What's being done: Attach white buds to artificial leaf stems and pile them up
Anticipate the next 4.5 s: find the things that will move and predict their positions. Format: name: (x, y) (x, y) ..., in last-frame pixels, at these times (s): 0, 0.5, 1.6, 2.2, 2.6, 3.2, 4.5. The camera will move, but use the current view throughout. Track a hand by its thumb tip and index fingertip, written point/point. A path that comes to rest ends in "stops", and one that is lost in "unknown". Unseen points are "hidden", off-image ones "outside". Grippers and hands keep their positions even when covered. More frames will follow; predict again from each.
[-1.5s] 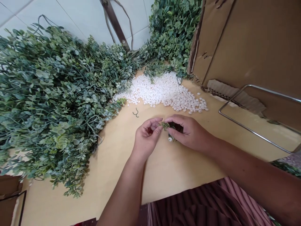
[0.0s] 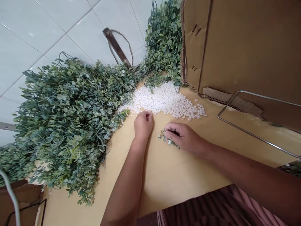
left hand: (151, 115)/(153, 116) (165, 132)/(164, 129) (165, 133)/(162, 130) (167, 135)/(165, 132) (166, 133)/(166, 131) (168, 134)/(166, 133) (166, 131)/(164, 126)

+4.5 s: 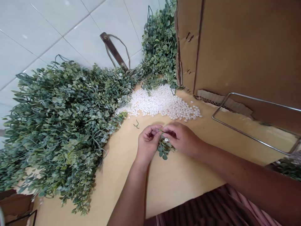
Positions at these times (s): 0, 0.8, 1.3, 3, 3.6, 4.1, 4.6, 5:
green artificial leaf sprig: (164, 146) (165, 140) (166, 146) hidden hidden hidden hidden hidden
branched artificial leaf sprig: hidden hidden hidden hidden (103, 109) (144, 122) (157, 118) (158, 129)
left hand: (164, 132)/(161, 128) (154, 116)/(154, 116) (162, 133)/(160, 129) (130, 126)/(131, 122) (104, 115)/(102, 113) (148, 134)/(144, 133) (146, 129)/(142, 124) (154, 125)/(152, 125)
right hand: (164, 135)/(163, 136) (166, 129)/(172, 134) (164, 134)/(171, 140) unknown

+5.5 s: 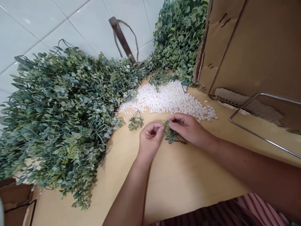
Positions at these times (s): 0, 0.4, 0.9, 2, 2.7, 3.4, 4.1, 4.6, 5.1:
branched artificial leaf sprig: (171, 132) (176, 129) (175, 137) (173, 135) (173, 136) (174, 136) (174, 132) (174, 140) (168, 132)
left hand: (167, 127)/(164, 128) (166, 127)/(161, 130) (159, 114)/(161, 112) (167, 121)/(163, 121) (168, 123)/(165, 121) (172, 125)/(168, 123) (165, 131)/(165, 125) (165, 126)/(164, 127) (160, 120)/(159, 122)
right hand: (167, 125)/(167, 126) (179, 111)/(182, 112) (169, 126)/(172, 127) (168, 122)/(170, 125) (170, 125)/(171, 128) (171, 127)/(172, 130) (169, 120)/(172, 120) (170, 126)/(175, 123) (168, 127)/(171, 129)

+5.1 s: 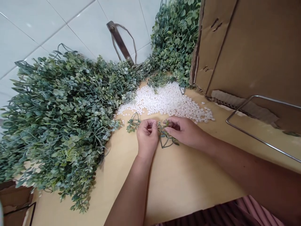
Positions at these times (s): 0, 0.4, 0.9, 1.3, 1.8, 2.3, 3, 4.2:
branched artificial leaf sprig: (166, 134) (167, 135) (169, 133) (169, 133) (169, 137) (170, 137) (172, 139) (173, 141)
left hand: (157, 122)/(157, 124) (158, 116)/(159, 115) (160, 114)/(162, 113) (158, 114)/(160, 113) (161, 121)/(160, 123) (165, 125)/(163, 122) (168, 126)/(164, 123) (170, 129)/(164, 127)
right hand: (165, 129)/(168, 131) (168, 125)/(174, 131) (168, 124)/(176, 129) (167, 123)/(176, 128) (166, 127)/(174, 132) (168, 126)/(174, 132) (169, 127)/(175, 133) (170, 130)/(175, 135)

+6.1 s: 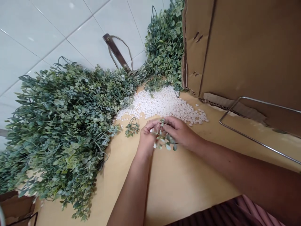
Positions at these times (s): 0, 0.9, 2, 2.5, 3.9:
branched artificial leaf sprig: (165, 138) (163, 138) (165, 143) stops
left hand: (163, 124)/(161, 121) (153, 119)/(152, 119) (158, 131)/(156, 127) (160, 132)/(157, 129) (160, 132)/(158, 130)
right hand: (162, 125)/(161, 126) (160, 128)/(167, 134) (160, 131)/(161, 138) stops

